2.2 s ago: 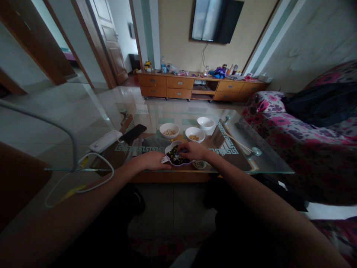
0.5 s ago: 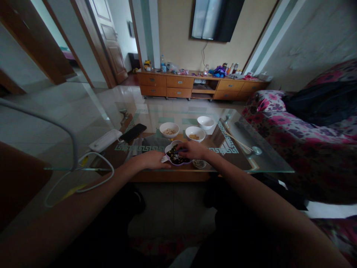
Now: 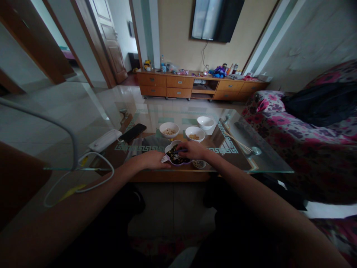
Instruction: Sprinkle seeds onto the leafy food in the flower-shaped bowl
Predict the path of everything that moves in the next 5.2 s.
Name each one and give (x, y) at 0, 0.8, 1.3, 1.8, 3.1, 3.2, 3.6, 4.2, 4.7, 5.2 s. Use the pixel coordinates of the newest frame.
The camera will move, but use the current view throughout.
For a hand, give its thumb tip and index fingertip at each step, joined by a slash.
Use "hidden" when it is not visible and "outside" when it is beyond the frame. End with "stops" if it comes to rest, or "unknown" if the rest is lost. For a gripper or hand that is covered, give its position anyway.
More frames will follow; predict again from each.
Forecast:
small thin stick-like utensil: hidden hidden (182, 143) (182, 145) (179, 147) (180, 146) (194, 131) (182, 141) (180, 146) (179, 146)
right hand: (180, 153)/(176, 150) (181, 152)/(177, 151) (184, 144)/(182, 144) (185, 147)/(183, 146) (181, 147)/(182, 149) (182, 146)/(182, 148) (198, 132)/(198, 132) (187, 142)/(184, 142) (183, 146)/(181, 147) (182, 147)/(182, 149)

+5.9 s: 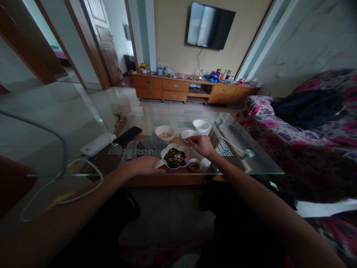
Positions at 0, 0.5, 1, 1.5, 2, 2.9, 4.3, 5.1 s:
small thin stick-like utensil: (186, 139) (193, 137) (182, 142) (179, 147) (178, 148) stops
right hand: (188, 140)/(187, 141) (197, 138)/(197, 137) (185, 144)/(183, 143) (182, 148)/(180, 148) (181, 150)/(181, 151) stops

